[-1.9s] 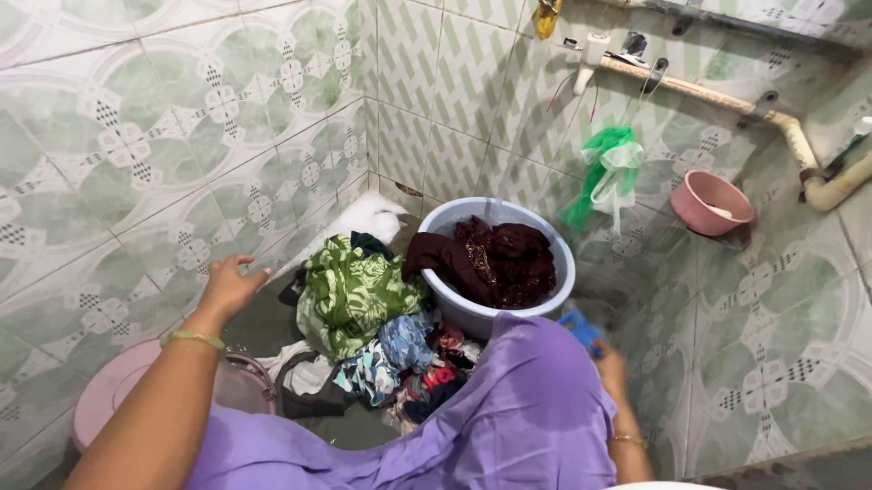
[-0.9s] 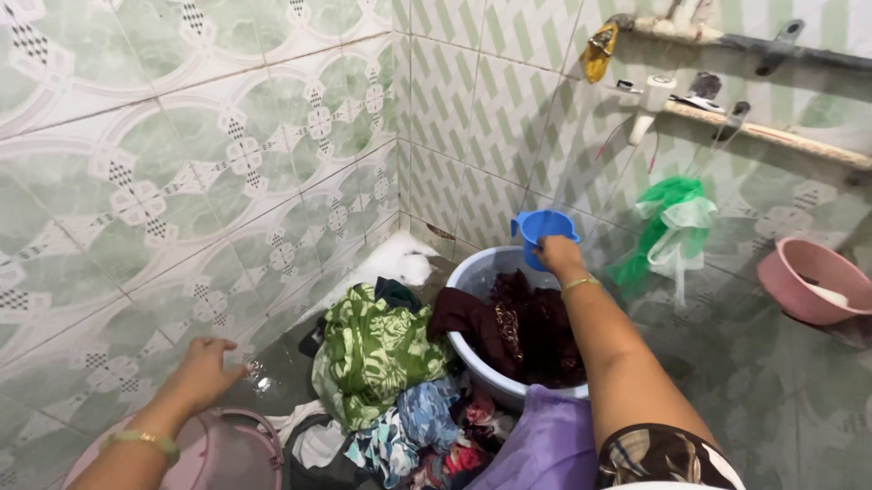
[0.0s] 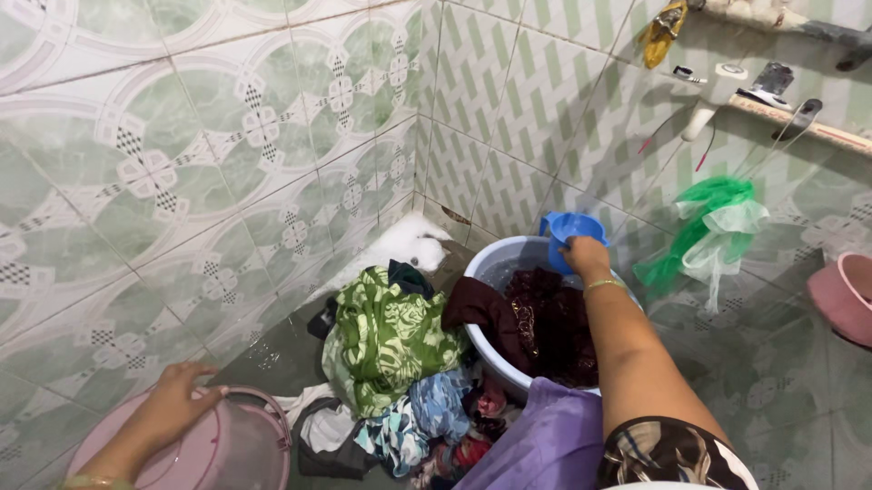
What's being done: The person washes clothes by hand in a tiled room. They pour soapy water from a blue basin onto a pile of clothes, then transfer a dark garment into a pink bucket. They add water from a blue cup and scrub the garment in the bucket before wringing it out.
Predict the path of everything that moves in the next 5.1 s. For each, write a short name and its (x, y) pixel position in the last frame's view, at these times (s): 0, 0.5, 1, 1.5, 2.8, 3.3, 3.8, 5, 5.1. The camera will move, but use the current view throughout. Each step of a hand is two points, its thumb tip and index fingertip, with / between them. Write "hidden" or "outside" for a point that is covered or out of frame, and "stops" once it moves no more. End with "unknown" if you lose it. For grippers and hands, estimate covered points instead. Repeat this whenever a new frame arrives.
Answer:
blue plastic mug: (574, 240) (572, 244) (573, 243) (576, 237) (211, 339) (421, 311) (461, 335) stops
pink plastic bucket: (191, 446) (191, 446) (191, 446) (194, 452) (231, 439) (212, 432) (206, 438) (245, 416) (221, 424)
left hand: (222, 394)/(211, 368) (219, 399)/(206, 375) (217, 397)/(208, 375) (221, 397)/(213, 377) (201, 386)/(198, 382) (174, 391)/(163, 382) (131, 398)/(112, 411) (210, 389)/(184, 372) (178, 399)/(145, 393)
right hand: (556, 249)/(565, 245) (556, 252)/(565, 247) (558, 251)/(566, 247) (559, 245)/(567, 239) (233, 383)/(235, 373) (412, 337)/(401, 326) (453, 323)/(454, 305) stops

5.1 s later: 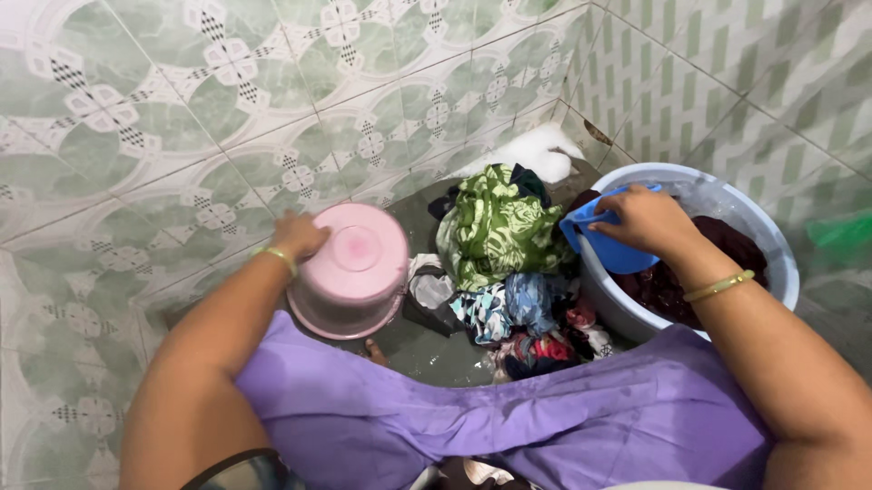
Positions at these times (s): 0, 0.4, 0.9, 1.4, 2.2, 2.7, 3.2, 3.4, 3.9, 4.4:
blue plastic mug: (617, 237) (622, 241) (648, 251) (633, 254) (623, 241) outside (825, 440) (805, 440) (776, 422) (776, 422)
pink plastic bucket: (350, 269) (331, 274) (323, 265) (295, 281) (344, 268) stops
left hand: (333, 231)/(310, 219) (339, 257)/(322, 227) (314, 272)/(320, 228) (247, 297)/(273, 244) (391, 211)/(384, 194) (452, 320)/(436, 309) unknown
right hand: (595, 232)/(601, 216) (598, 231)/(606, 214) (620, 238)/(628, 221) (610, 239)/(617, 223) (596, 233)/(603, 214) outside (788, 425)/(789, 430) (757, 426)/(760, 431) (788, 287)/(830, 248) (677, 320)/(691, 292)

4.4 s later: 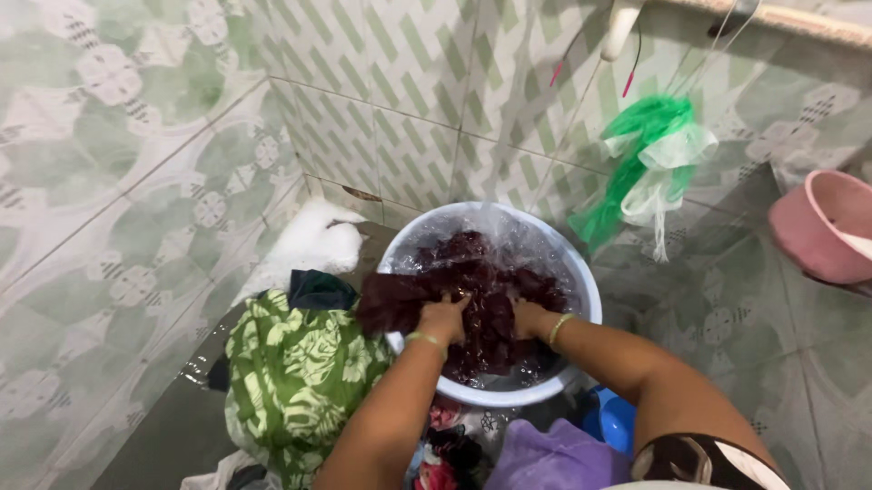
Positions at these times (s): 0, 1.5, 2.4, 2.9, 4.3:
dark maroon garment: (477, 306) (472, 302) (483, 299) (495, 307) (496, 313)
left hand: (460, 347)/(468, 295) (410, 302)/(407, 294) (478, 351)/(473, 345) (471, 292)/(453, 264) (461, 293)/(442, 267)
right hand: (501, 337)/(499, 300) (554, 301)/(535, 276) (497, 348)/(485, 331) (543, 266)/(563, 231) (529, 287)/(536, 253)

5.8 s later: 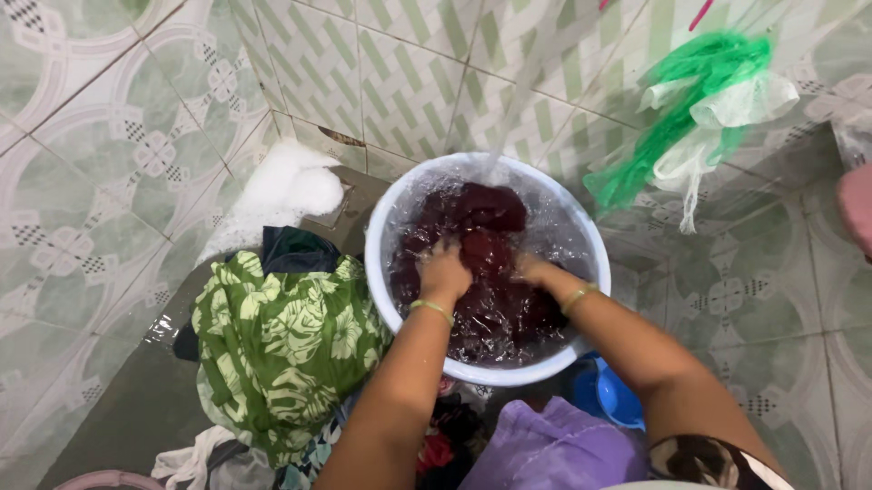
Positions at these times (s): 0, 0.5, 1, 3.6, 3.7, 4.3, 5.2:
left hand: (465, 269)/(451, 242) (482, 274)/(483, 260) (460, 292)/(468, 278) (419, 281)/(422, 277) (419, 281)/(423, 277) (449, 301)/(445, 283) (418, 292)/(438, 273)
right hand: (503, 280)/(498, 251) (496, 278)/(489, 264) (504, 290)/(498, 260) (522, 1)/outside (522, 1)/outside (481, 294)/(471, 286) (559, 275)/(535, 241)

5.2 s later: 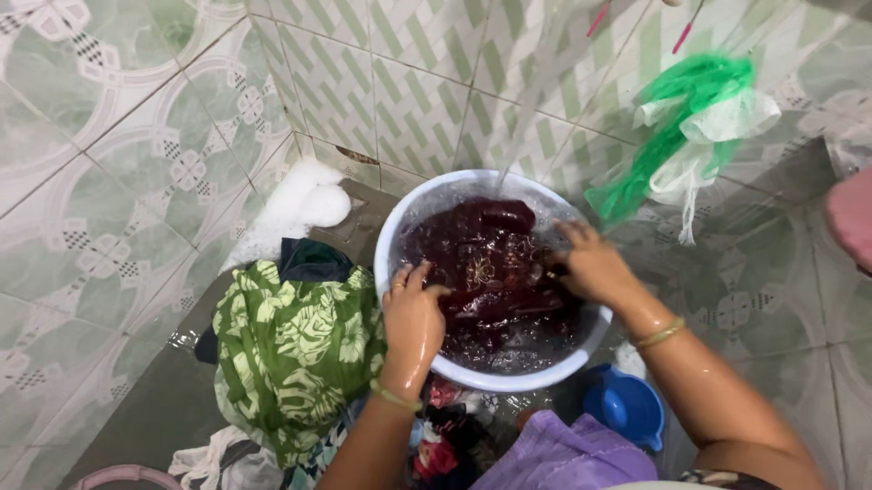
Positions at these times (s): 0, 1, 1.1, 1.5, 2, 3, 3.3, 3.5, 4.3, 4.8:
dark maroon garment: (493, 283) (480, 286) (480, 282) (484, 285) (480, 273) (481, 265) (480, 292) (464, 353) outside (214, 426)
left hand: (428, 300)/(447, 282) (456, 255)/(460, 258) (449, 247)/(453, 252) (459, 286)/(468, 272) (449, 283)/(453, 278) (435, 290)/(427, 271) (413, 331)/(415, 310) (352, 408)/(378, 377) outside outside
right hand: (565, 284)/(541, 251) (498, 286)/(489, 275) (521, 266)/(514, 261) (516, 294)/(501, 252) (495, 292)/(482, 282) (533, 302)/(513, 270) (549, 322)/(522, 270) (496, 328)/(463, 322) outside (354, 320)/(345, 302)

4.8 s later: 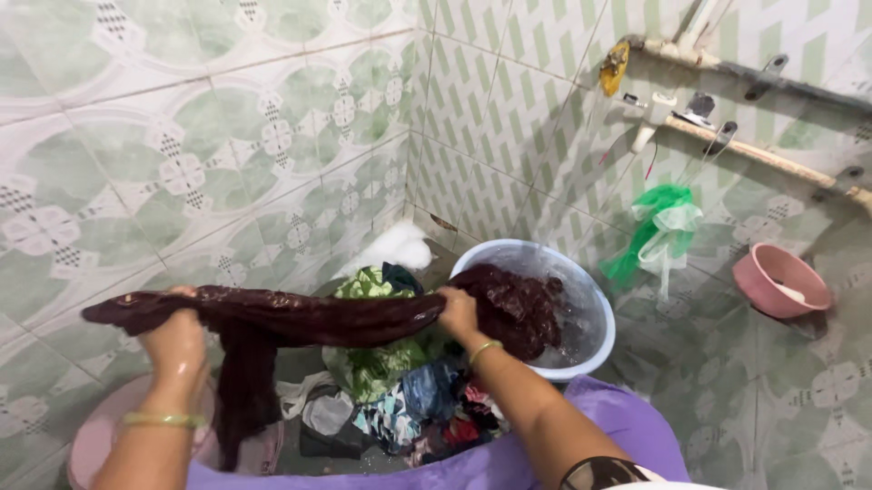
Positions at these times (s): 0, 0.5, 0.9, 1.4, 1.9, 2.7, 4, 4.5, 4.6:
dark maroon garment: (361, 318) (466, 187) (474, 196) (427, 304) (431, 296) (455, 307) (448, 310) (426, 296) (411, 298)
left hand: (191, 292)/(195, 290) (340, 234)/(339, 231) (350, 233)/(351, 228) (362, 264)/(367, 256) (367, 275)/(375, 263) (389, 266)/(395, 261) (411, 292)/(405, 288) (379, 267)/(384, 255) (354, 259)/(359, 246)
right hand: (439, 304)/(436, 291) (606, 109)/(600, 99) (625, 82)/(614, 79) (500, 287)/(502, 270) (497, 314)/(503, 316) (507, 308)/(521, 287) (489, 329)/(494, 323) (447, 323)/(454, 257) (433, 344)/(447, 268)

